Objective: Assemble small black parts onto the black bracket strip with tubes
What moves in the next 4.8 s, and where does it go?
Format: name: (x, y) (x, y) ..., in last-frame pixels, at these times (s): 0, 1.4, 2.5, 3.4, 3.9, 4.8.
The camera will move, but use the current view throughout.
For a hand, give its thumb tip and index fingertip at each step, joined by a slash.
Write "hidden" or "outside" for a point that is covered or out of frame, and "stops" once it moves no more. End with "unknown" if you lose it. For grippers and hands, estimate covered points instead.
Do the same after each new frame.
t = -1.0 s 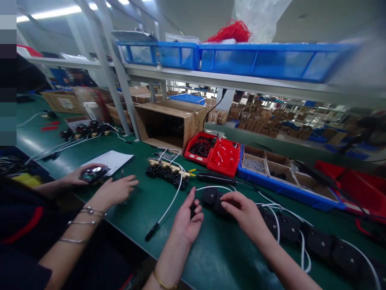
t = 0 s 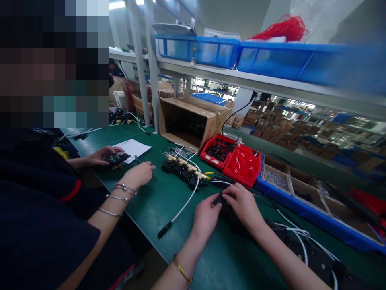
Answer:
left hand: (221, 204)/(220, 194) (225, 201)/(221, 193) (226, 199)/(223, 196) (227, 204)/(222, 199) (227, 210)/(230, 191) (227, 207)/(230, 195)

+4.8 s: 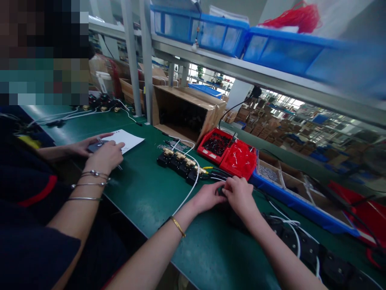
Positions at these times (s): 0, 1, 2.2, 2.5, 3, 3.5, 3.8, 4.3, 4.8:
left hand: (226, 201)/(228, 189) (229, 203)/(229, 192) (237, 227)/(232, 218) (240, 235)/(241, 203) (241, 229)/(245, 207) (240, 229)/(244, 210) (239, 228)/(243, 210) (236, 224)/(245, 206) (238, 229)/(242, 206)
right hand: (226, 190)/(226, 192) (223, 191)/(225, 191) (247, 224)/(242, 220) (242, 212)/(239, 214) (241, 210)/(242, 215) (241, 208)/(242, 214) (240, 207)/(240, 213) (241, 210)/(240, 213) (239, 209)/(237, 211)

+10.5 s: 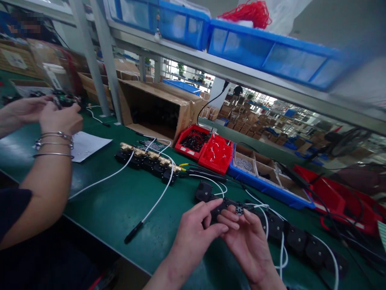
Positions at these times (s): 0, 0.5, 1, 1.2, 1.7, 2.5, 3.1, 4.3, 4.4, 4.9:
small black round cap: (239, 209) (237, 216) (223, 214) (218, 209) (213, 203) (212, 202) hidden hidden hidden hidden
left hand: (223, 227)/(222, 201) (232, 232)/(227, 207) (207, 218)/(213, 193) (209, 213)/(217, 195) (209, 211)/(220, 197) (210, 214)/(219, 197) (212, 219)/(218, 198) (211, 219)/(217, 198) (211, 219)/(216, 197) (209, 216)/(217, 196)
right hand: (244, 209)/(235, 210) (242, 214)/(235, 218) (216, 213)/(220, 212) (214, 209)/(216, 209) (213, 205)/(213, 203) (213, 206)/(212, 205) (215, 203)/(215, 207) (211, 199)/(216, 200) (207, 195)/(214, 197) (215, 202)/(216, 207)

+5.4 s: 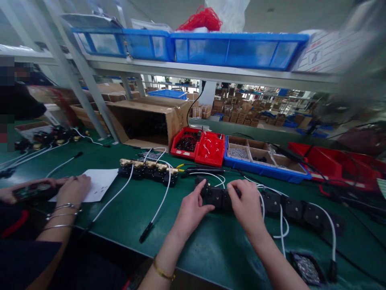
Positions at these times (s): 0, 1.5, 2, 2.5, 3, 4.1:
handful of small black parts: hidden hidden hidden hidden (213, 219) (239, 237)
left hand: (211, 205)/(206, 183) (226, 212)/(224, 188) (226, 209)/(229, 191) (226, 208)/(229, 189) (220, 200)/(222, 196) (246, 221)/(242, 212)
right hand: (226, 187)/(225, 191) (235, 200)/(232, 199) (228, 195)/(225, 197) (229, 194)/(228, 199) (246, 206)/(243, 206) (257, 179)/(251, 174)

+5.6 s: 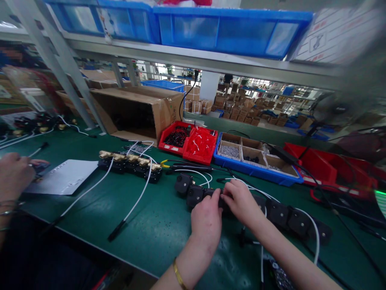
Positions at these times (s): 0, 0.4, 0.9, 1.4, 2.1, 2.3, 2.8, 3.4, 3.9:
left hand: (218, 210)/(219, 189) (215, 202)/(218, 190) (218, 199)/(219, 194) (217, 194)/(220, 195) (218, 196)/(220, 195) (218, 200)/(220, 194) (219, 195)/(221, 196) stops

